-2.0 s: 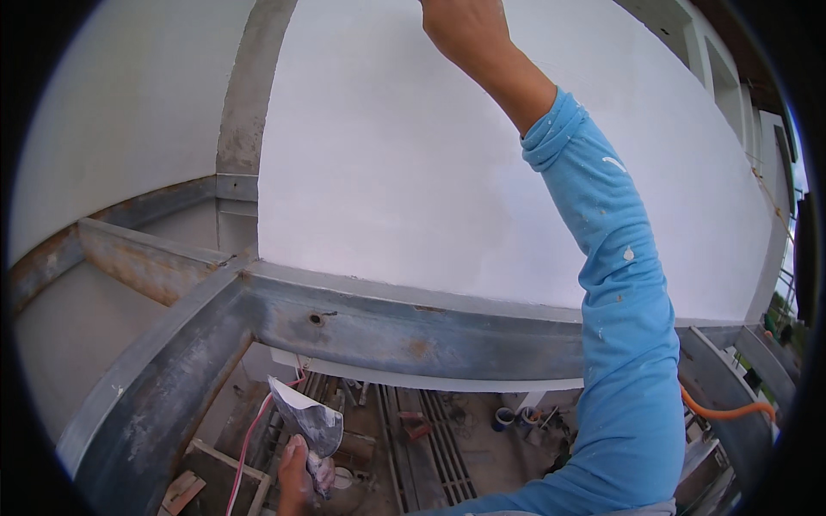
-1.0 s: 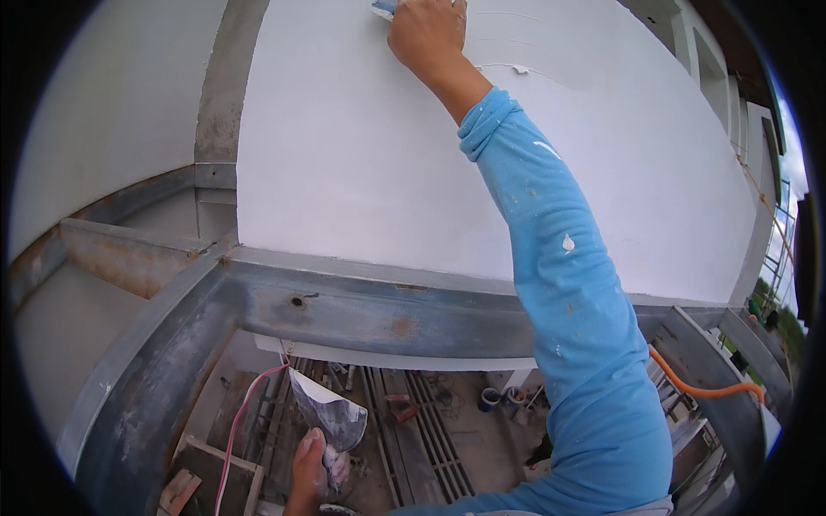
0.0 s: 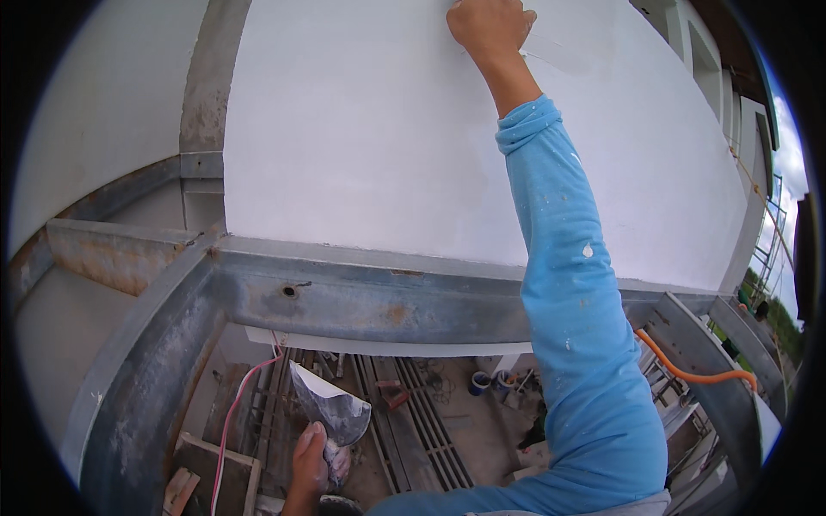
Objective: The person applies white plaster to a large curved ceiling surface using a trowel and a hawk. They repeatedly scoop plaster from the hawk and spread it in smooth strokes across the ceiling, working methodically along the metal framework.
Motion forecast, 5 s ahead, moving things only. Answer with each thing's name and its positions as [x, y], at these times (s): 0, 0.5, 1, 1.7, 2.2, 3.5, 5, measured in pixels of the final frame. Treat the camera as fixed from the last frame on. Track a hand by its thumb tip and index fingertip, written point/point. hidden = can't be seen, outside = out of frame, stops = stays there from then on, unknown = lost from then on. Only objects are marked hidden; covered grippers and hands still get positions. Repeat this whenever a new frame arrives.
wide putty knife with handle: [333, 410] [338, 419] [342, 419] [347, 416] [345, 414] [344, 409] [354, 426]
rectangular steel plastering blade: [620, 64] [614, 71] [595, 51] [612, 70] [610, 87] [587, 32] [408, 26]
left hand: [315, 423]/[336, 432] [316, 426]/[336, 437] [323, 425]/[343, 437] [329, 423]/[347, 435] [327, 423]/[344, 434] [324, 421]/[333, 436] [334, 436]/[352, 448]
right hand: outside [614, 67]/[610, 76] [590, 56]/[599, 64] [609, 67]/[609, 79] [611, 63]/[610, 68] [580, 39]/[594, 46] [407, 31]/[438, 25]

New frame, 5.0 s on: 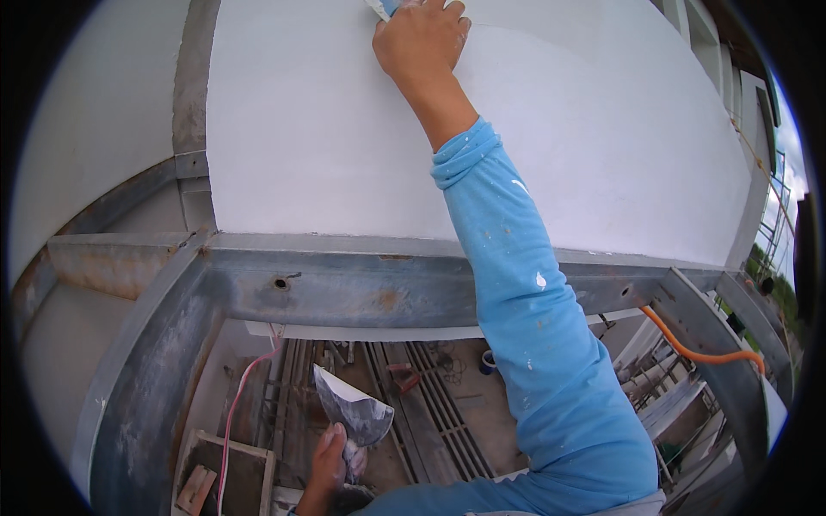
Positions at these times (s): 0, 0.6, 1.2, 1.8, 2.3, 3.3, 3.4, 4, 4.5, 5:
wide putty knife with handle: [356, 413] [360, 411] [360, 415] [477, 382] [462, 372] [434, 395] [431, 395] [427, 395] [429, 409] [427, 410]
rectangular steel plastering blade: [386, 6] [593, 42] [315, 94] [567, 345] [506, 383] [618, 84] [616, 82] [500, 42] [546, 64] [602, 51]
left hand: [337, 423]/[355, 435] [339, 420]/[356, 433] [341, 427]/[362, 430] [452, 397]/[464, 383] [440, 391]/[459, 361] [418, 412]/[425, 393] [416, 412]/[422, 393] [410, 413]/[416, 393] [417, 428]/[423, 407] [411, 430]/[417, 410]
right hand: [385, 11]/[418, 3] [587, 54]/[595, 60] [351, 116]/[349, 87] [548, 380]/[562, 353] [528, 395]/[517, 379] [620, 75]/[621, 82] [616, 72]/[617, 81] [495, 41]/[519, 47] [547, 68]/[550, 82] [599, 59]/[604, 67]

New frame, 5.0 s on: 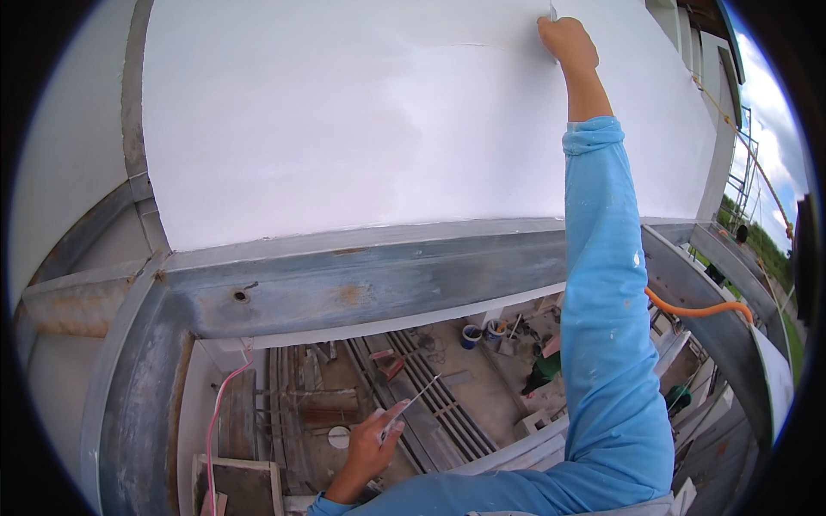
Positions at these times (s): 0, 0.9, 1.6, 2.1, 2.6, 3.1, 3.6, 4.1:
wide putty knife with handle: [412, 402] [396, 405] [402, 406] [402, 412] [414, 404] [403, 412] [413, 403] [389, 409]
rectangular steel plastering blade: [552, 14] [546, 30] [381, 34] [552, 34] [446, 32] [558, 49] [407, 47] [556, 14]
left hand: [400, 424]/[402, 403] [391, 426]/[387, 419] [394, 427]/[390, 421] [396, 435]/[392, 423] [407, 427]/[403, 414] [401, 434]/[396, 422] [407, 426]/[399, 414] [384, 435]/[379, 422]
right hand: [550, 22]/[556, 30] [541, 46]/[539, 45] [376, 57]/[403, 33] [545, 46]/[545, 50] [439, 52]/[462, 29] [550, 58]/[561, 49] [403, 75]/[413, 39] [546, 17]/[557, 22]

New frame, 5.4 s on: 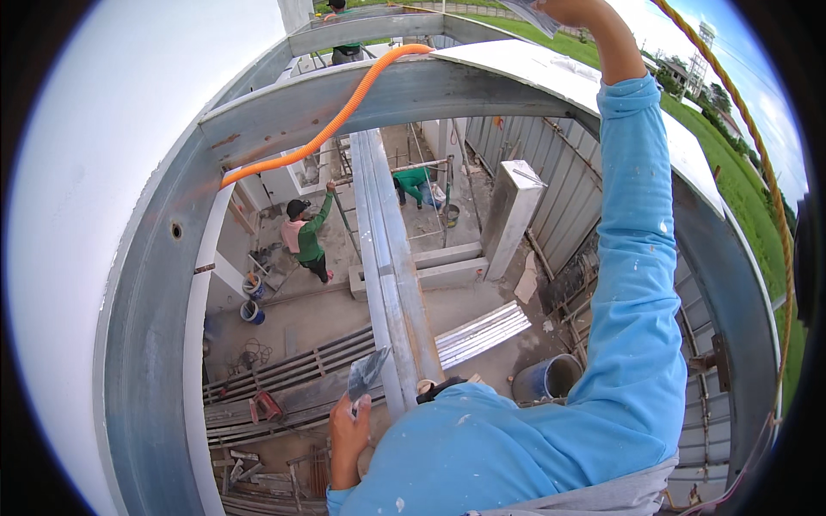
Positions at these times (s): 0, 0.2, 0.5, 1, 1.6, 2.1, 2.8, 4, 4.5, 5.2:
wide putty knife with handle: [365, 374] [371, 353] [373, 348] [357, 351] [339, 314] [294, 388] [277, 418] outside outside outside
rectangular steel plastering blade: [532, 13] [575, 45] [572, 51] [591, 62] [369, 250] [290, 355] [267, 378] outside hidden hidden
left hand: [365, 399]/[363, 393] [370, 377]/[368, 371] [369, 369]/[368, 365] [358, 372]/[357, 369] [316, 340]/[338, 324] [286, 413]/[291, 391] [283, 445]/[291, 429] outside outside outside
right hand: [537, 8]/[545, 0] [580, 32]/[580, 25] [579, 44]/[576, 33] [595, 56]/[597, 40] [375, 255]/[354, 230] [317, 360]/[285, 357] [298, 378]/[271, 371] [263, 511]/[255, 514] unknown

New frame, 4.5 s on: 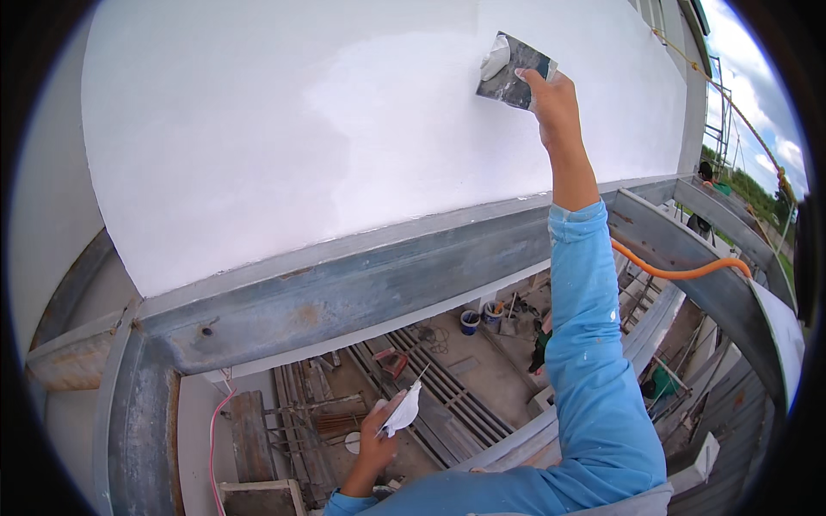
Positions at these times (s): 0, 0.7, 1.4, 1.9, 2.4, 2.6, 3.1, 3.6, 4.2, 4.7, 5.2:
wide putty knife with handle: [403, 410] [387, 420] [391, 410] [387, 409] [399, 408] [396, 412] [397, 412] [390, 409] [393, 412] stops
rectangular steel plastering blade: [515, 72] [401, 40] [511, 43] [428, 27] [293, 180] [472, 103] [479, 81] [294, 182] [489, 66] [258, 194] [498, 146]
left hand: [390, 426]/[399, 394] [388, 430]/[385, 411] [401, 434]/[392, 417] [396, 436]/[390, 424] [406, 437]/[402, 427] [405, 440]/[399, 427] [402, 440]/[398, 427] [398, 436]/[395, 425] [398, 440]/[395, 426] stops
right hand: [520, 73]/[519, 75] [402, 50]/[420, 43] [510, 38]/[510, 52] [423, 33]/[431, 29] [322, 174]/[316, 147] [462, 108]/[463, 116] [460, 94]/[480, 102] [292, 207]/[317, 155] [481, 77]/[487, 85] [282, 208]/[280, 178] [496, 149]/[500, 162]

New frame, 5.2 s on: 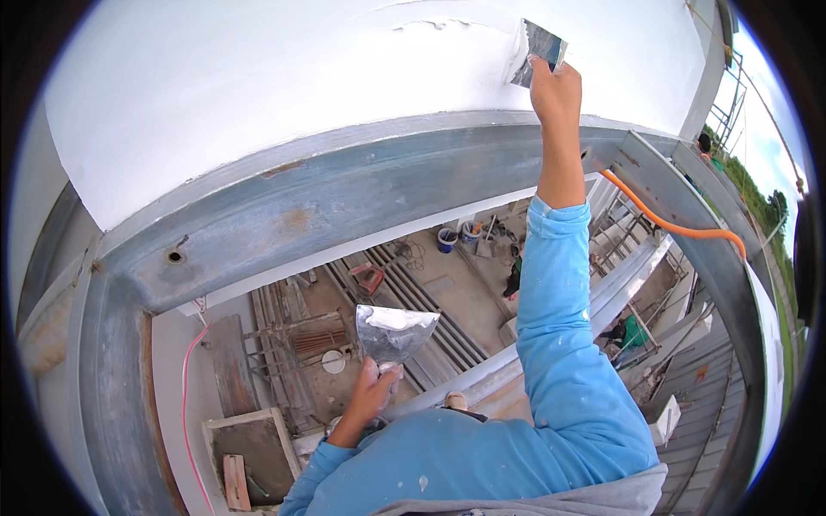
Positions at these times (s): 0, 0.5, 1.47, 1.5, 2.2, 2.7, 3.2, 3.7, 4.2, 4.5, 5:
wide putty knife with handle: [392, 335] [381, 336] [381, 342] [381, 341] [375, 340] [379, 333] [384, 326] [375, 330] stops
rectangular steel plastering blade: [537, 54] [467, 35] [549, 36] [546, 34] [418, 13] outside [304, 32] outside outside outside outside
left hand: [398, 368]/[394, 352] [387, 366]/[381, 349] [390, 375]/[385, 358] [390, 376]/[385, 358] [388, 374]/[381, 354] [387, 368]/[383, 348] stops
right hand: [536, 57]/[535, 71] [444, 46]/[479, 43] [545, 38]/[544, 51] [542, 35]/[542, 48] [425, 28]/[429, 35] outside/[536, 1] [333, 43]/[348, 3] outside outside outside outside

